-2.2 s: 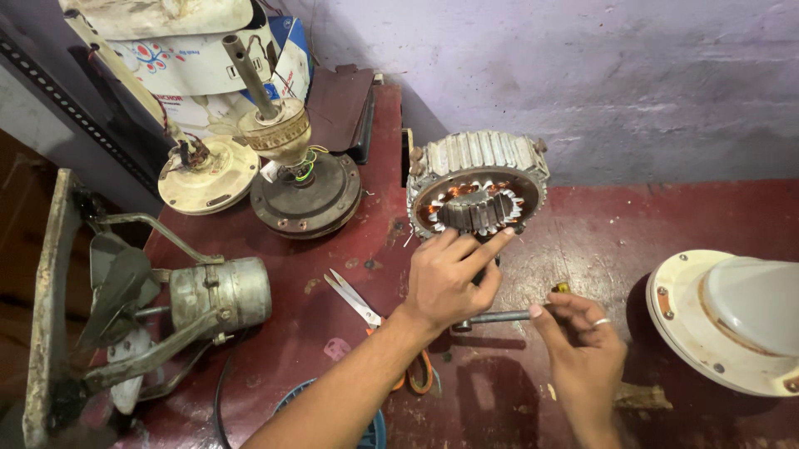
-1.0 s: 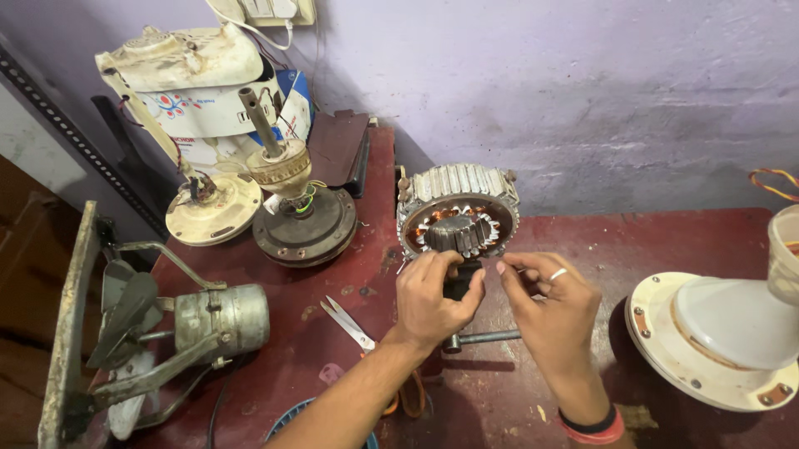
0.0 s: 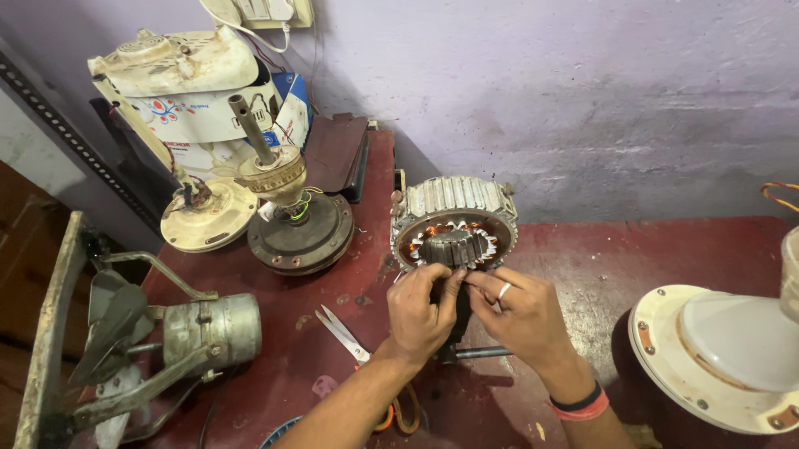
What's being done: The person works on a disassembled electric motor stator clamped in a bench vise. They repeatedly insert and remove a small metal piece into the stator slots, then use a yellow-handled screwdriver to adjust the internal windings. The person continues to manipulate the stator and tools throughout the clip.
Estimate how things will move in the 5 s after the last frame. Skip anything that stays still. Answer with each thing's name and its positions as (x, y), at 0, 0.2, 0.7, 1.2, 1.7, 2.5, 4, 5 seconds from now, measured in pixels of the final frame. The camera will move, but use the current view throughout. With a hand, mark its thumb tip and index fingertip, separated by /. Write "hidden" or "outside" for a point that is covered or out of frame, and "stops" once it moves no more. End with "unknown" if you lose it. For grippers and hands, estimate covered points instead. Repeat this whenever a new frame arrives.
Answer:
left hand: (463, 273)/(446, 274) (462, 270)/(442, 278) (460, 267)/(446, 270) (467, 275)/(449, 275) (468, 272)/(453, 254) (470, 272)/(455, 249) (489, 305)/(486, 301) (383, 262)/(376, 262)
right hand: (473, 292)/(469, 276) (475, 284)/(476, 275) (478, 284)/(483, 271) (482, 263)/(485, 273) (496, 266)/(497, 276) (543, 177)/(478, 194) (473, 200)/(469, 205) (464, 294)/(466, 278)

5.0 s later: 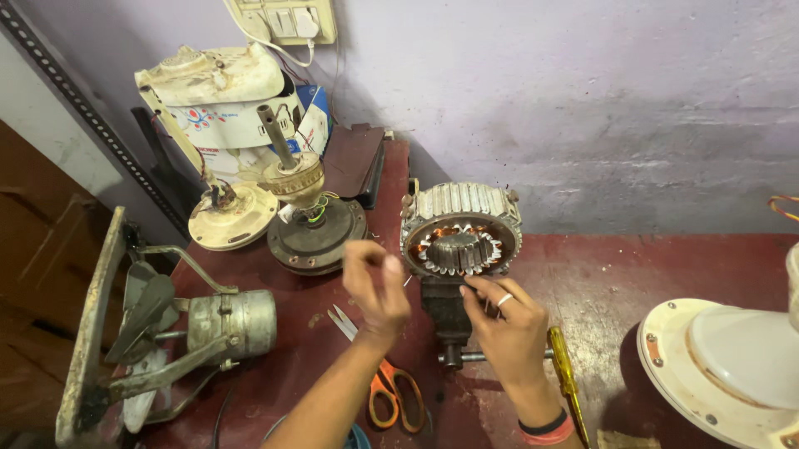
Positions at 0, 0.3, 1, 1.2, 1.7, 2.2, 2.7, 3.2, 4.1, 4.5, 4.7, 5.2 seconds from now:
small thin metal piece: (464, 283) (477, 285) (473, 258) (468, 248) (461, 260) (451, 245) (460, 271) (465, 272) (475, 271) stops
left hand: (392, 257)/(384, 257) (481, 325)/(482, 307) (379, 179)/(419, 199) (409, 183)/(443, 197) (423, 185)/(456, 201) (420, 186)/(456, 202) (424, 187)/(459, 203) (421, 187)/(455, 201) (421, 185)/(455, 200) (419, 181)/(458, 199) (419, 182)/(460, 201) (349, 191)/(362, 202)
right hand: (467, 292)/(470, 277) (490, 285)/(480, 296) (474, 262)/(476, 283) (466, 253)/(470, 270) (462, 277)/(467, 265) (450, 253)/(461, 248) (462, 282)/(465, 279) (468, 282)/(475, 277) (478, 282)/(484, 276) (471, 280)/(480, 274) (475, 276)/(481, 275) (479, 271)/(487, 280)

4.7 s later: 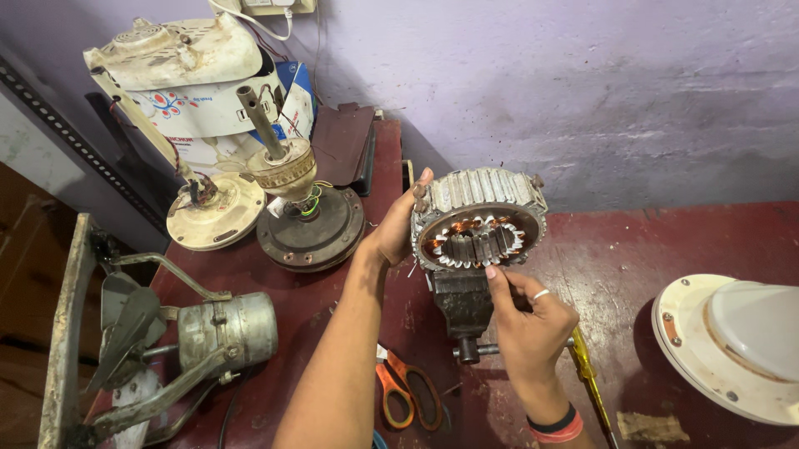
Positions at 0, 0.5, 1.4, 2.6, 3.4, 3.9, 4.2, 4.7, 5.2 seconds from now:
left hand: (424, 173)/(466, 189) (358, 191)/(372, 203) (500, 291)/(481, 279) (495, 280)/(492, 273) stops
right hand: (493, 272)/(499, 270) (497, 267)/(505, 275) (529, 252)/(525, 190) (507, 263)/(503, 215) (495, 194)/(471, 190) (493, 198)/(472, 197) (497, 199)/(481, 199) (508, 199)/(499, 202) (507, 192)/(499, 203)

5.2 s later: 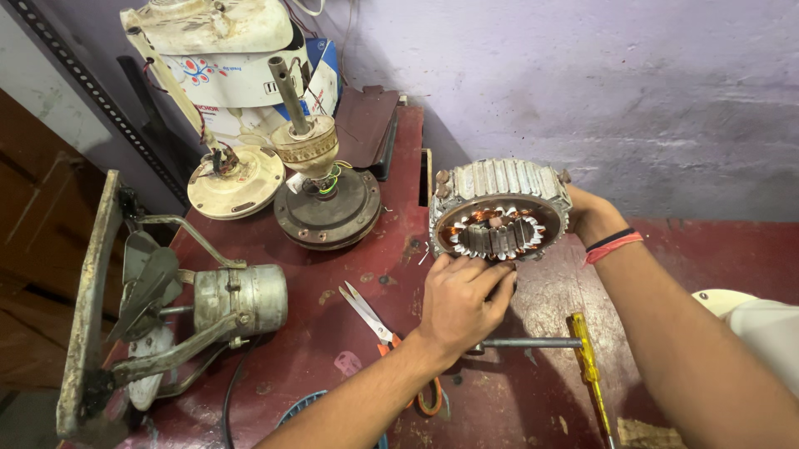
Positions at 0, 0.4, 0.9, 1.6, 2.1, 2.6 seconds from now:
right hand: (527, 189)/(517, 199) (530, 201)/(520, 200) (533, 189)/(523, 192) (585, 207)/(532, 196) (514, 259)/(519, 214) (520, 260)/(520, 216)

